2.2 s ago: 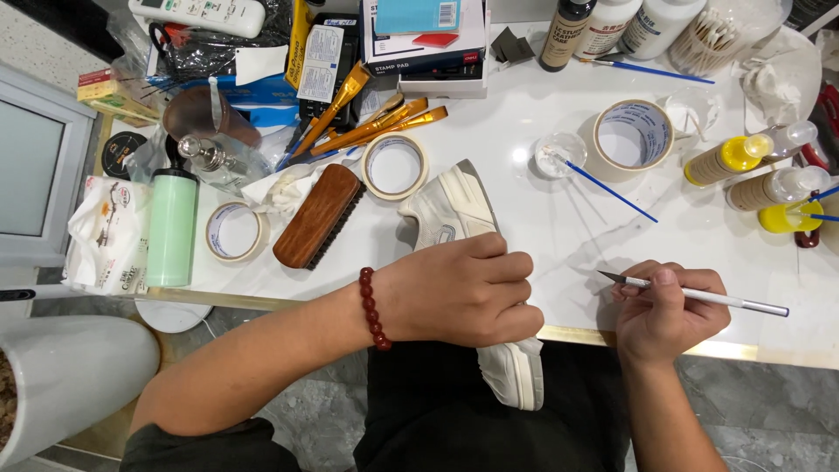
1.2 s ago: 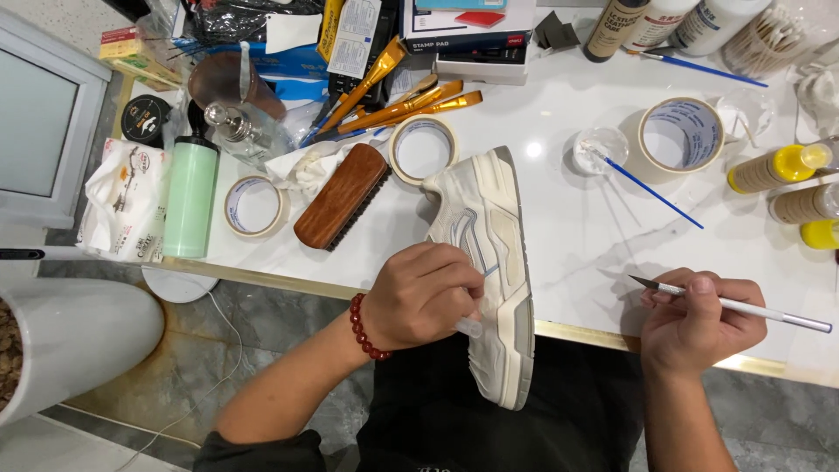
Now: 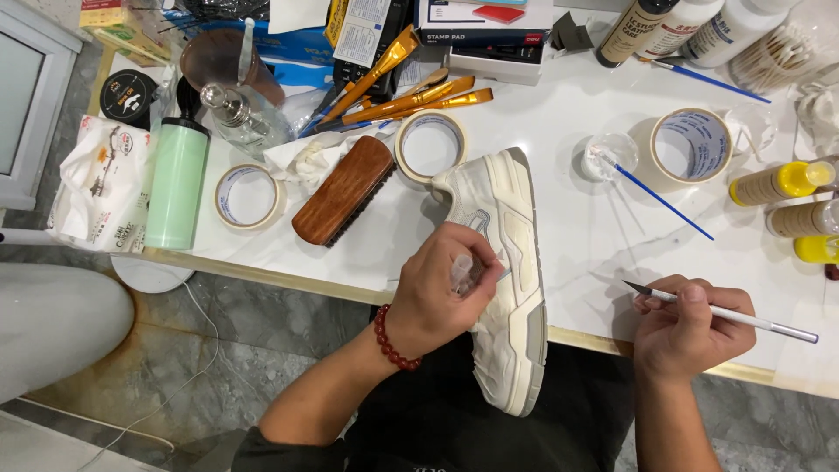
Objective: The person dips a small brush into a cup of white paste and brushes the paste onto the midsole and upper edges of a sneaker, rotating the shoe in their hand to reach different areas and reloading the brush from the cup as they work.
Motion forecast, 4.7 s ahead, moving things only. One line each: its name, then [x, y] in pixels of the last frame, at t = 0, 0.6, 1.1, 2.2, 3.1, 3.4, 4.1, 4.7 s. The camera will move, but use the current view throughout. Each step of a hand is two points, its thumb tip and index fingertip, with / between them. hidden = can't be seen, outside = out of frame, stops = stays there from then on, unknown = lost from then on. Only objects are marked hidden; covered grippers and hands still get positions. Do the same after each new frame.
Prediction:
silver craft knife: [721, 312] [719, 307] [696, 292] [667, 281] [659, 273] [709, 317] [643, 316] [637, 320]
clear plastic knife cap: [461, 271] [386, 243] [237, 134] [265, 132] [474, 229] [500, 278] [522, 316] [533, 336]
left hand: [499, 271]/[470, 263] [454, 266]/[409, 257] [291, 145]/[259, 138] [329, 150]/[298, 144] [525, 299]/[508, 253] [517, 295]/[504, 281] [494, 316]/[495, 315] [512, 313]/[509, 319]
right hand: [695, 284]/[689, 309] [690, 287]/[686, 306] [681, 279]/[679, 294] [657, 266]/[644, 256] [666, 262]/[576, 253] [720, 328]/[698, 316] [619, 341]/[620, 338] [598, 349]/[594, 341]

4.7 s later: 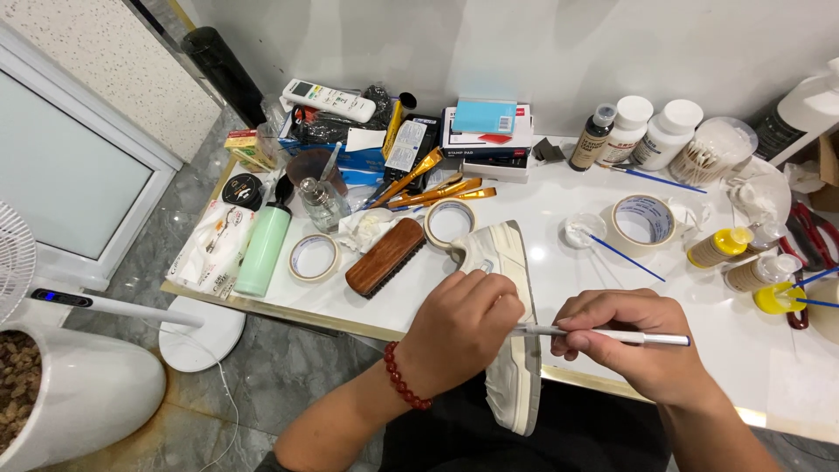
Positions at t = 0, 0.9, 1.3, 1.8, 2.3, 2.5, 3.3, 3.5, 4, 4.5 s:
silver craft knife: [603, 334] [587, 369] [592, 378] [574, 357] [541, 340] [548, 340] [361, 114] [364, 139] stops
clear plastic knife cap: [523, 329] [513, 345] [520, 352] [505, 336] [497, 329] [489, 326] [333, 117] [330, 131] hidden hidden
left hand: [507, 309]/[505, 311] [501, 336]/[484, 326] [517, 329]/[509, 317] [498, 315]/[492, 314] [497, 305]/[492, 301] [481, 302]/[474, 298] [362, 321]/[356, 321] [331, 306]/[333, 303] [360, 236]/[362, 234] [363, 240]/[359, 237]
right hand: [572, 345]/[568, 339] [587, 368]/[593, 372] [575, 381]/[595, 382] [580, 376]/[589, 354] [565, 357]/[559, 341] [567, 359]/[567, 340] [386, 108]/[379, 106] [397, 119]/[393, 98] [641, 262]/[630, 259] [674, 301]/[693, 287]

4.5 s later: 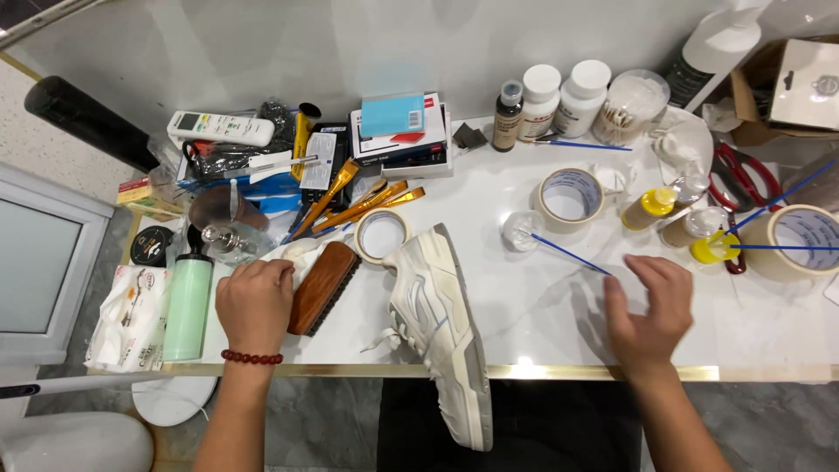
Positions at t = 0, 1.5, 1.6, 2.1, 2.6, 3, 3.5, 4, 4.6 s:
thin blue paintbrush: [566, 252] [594, 160] [588, 169] [587, 197] [612, 193] [609, 186] [628, 202] [625, 170] [592, 178]
small clear cup of white paste: [523, 231] [519, 167] [514, 170] [507, 180] [521, 191] [537, 187] [529, 172] [486, 190] [483, 201]
left hand: [292, 272]/[287, 269] [501, 196]/[519, 152] [499, 198]/[514, 149] [488, 206]/[501, 154] [499, 215]/[517, 166] [511, 213]/[530, 162] [510, 210]/[513, 149] [475, 210]/[482, 174] [360, 222]/[361, 236]
right hand: [612, 275]/[627, 259] [575, 172]/[573, 165] [570, 173]/[570, 167] [569, 197]/[568, 191] [594, 193]/[585, 194] [609, 182]/[593, 185] [627, 203]/[609, 195] [637, 165]/[616, 175] [640, 163]/[619, 180]

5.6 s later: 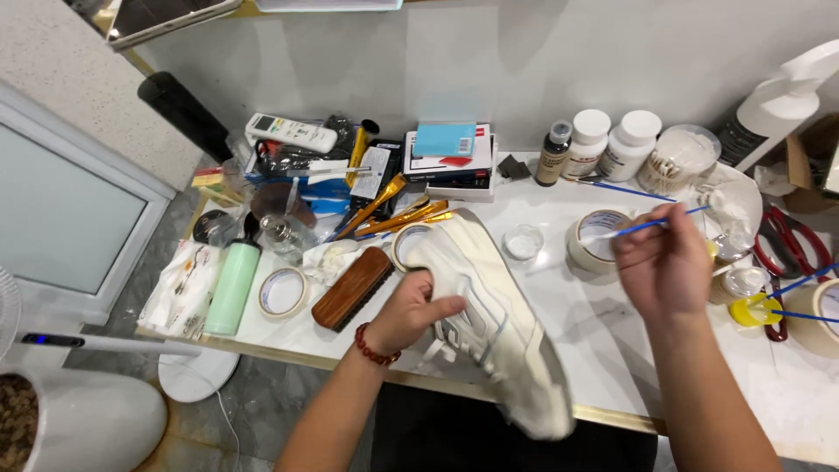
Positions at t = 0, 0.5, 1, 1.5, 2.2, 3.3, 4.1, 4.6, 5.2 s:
white sneaker: [488, 321] [541, 262] [506, 294] [494, 283] [494, 279] [500, 295] stops
thin blue paintbrush: [649, 224] [724, 211] [715, 308] [677, 310] [686, 311] [681, 307] [674, 316] [674, 314] [685, 316]
left hand: [460, 306]/[472, 289] [501, 315]/[522, 258] [483, 293]/[494, 273] [480, 289]/[488, 267] [481, 288]/[487, 267] [493, 304]/[502, 283] [487, 298]/[495, 277] [487, 294]/[495, 277] [478, 288]/[485, 266]
right hand: [682, 211]/[661, 225] [757, 216]/[727, 200] [745, 297]/[716, 305] [679, 307]/[662, 315] [679, 310]/[666, 314] [664, 303]/[654, 305] [654, 320]/[651, 323] [656, 317]/[650, 320] [672, 317]/[665, 318]

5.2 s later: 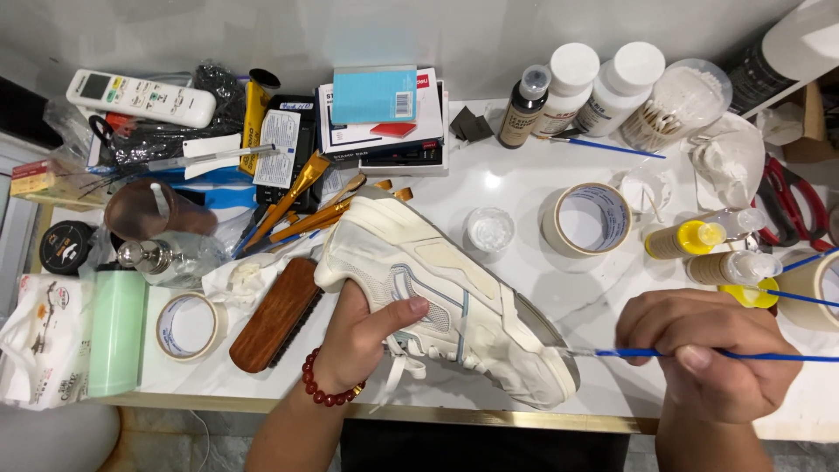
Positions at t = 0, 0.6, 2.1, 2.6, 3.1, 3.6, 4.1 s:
thin blue paintbrush: [695, 354] [722, 363] [686, 351] [677, 350] [681, 337] [676, 351] [670, 333]
left hand: [418, 304]/[427, 261] [406, 298]/[413, 253] [435, 324]/[443, 281] [435, 323]/[442, 281] [432, 319]/[441, 278] [428, 317]/[437, 273] [425, 309]/[430, 265]
right hand: [677, 356]/[665, 351] [714, 372]/[694, 366] [671, 340]/[651, 336] [658, 337]/[641, 335] [661, 335]/[642, 332] [657, 349]/[640, 349] [675, 332]/[649, 331]

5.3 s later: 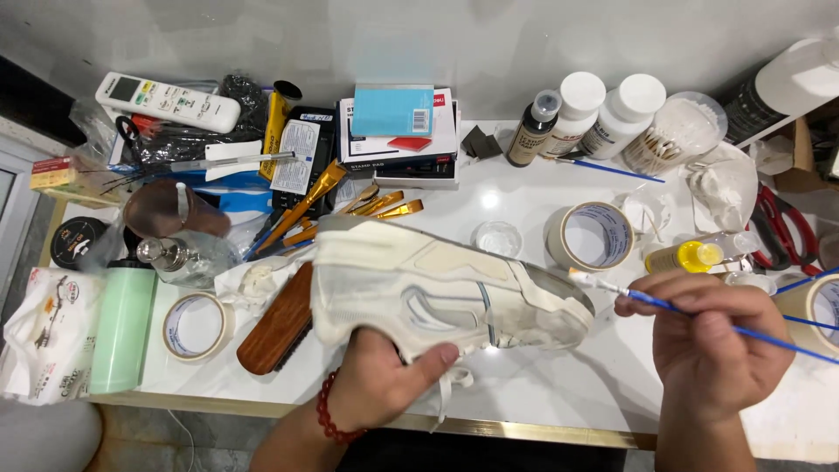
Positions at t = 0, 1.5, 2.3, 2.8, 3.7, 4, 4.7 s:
white sneaker: [439, 288] [436, 298] [441, 288] [456, 294] [465, 301] [472, 317] [456, 413]
thin blue paintbrush: [708, 319] [658, 391] [614, 402] [606, 410] [668, 435] [686, 463] outside
left hand: [451, 355]/[452, 308] [460, 351]/[460, 319] [482, 364]/[471, 326] [493, 360]/[482, 329] [494, 365]/[480, 338] [489, 361]/[461, 332] [454, 414]/[420, 372]
right hand: [728, 316]/[690, 302] [644, 391]/[640, 371] [627, 418]/[634, 397] [603, 429]/[621, 403] [643, 445]/[645, 418] [643, 466]/[645, 438] outside

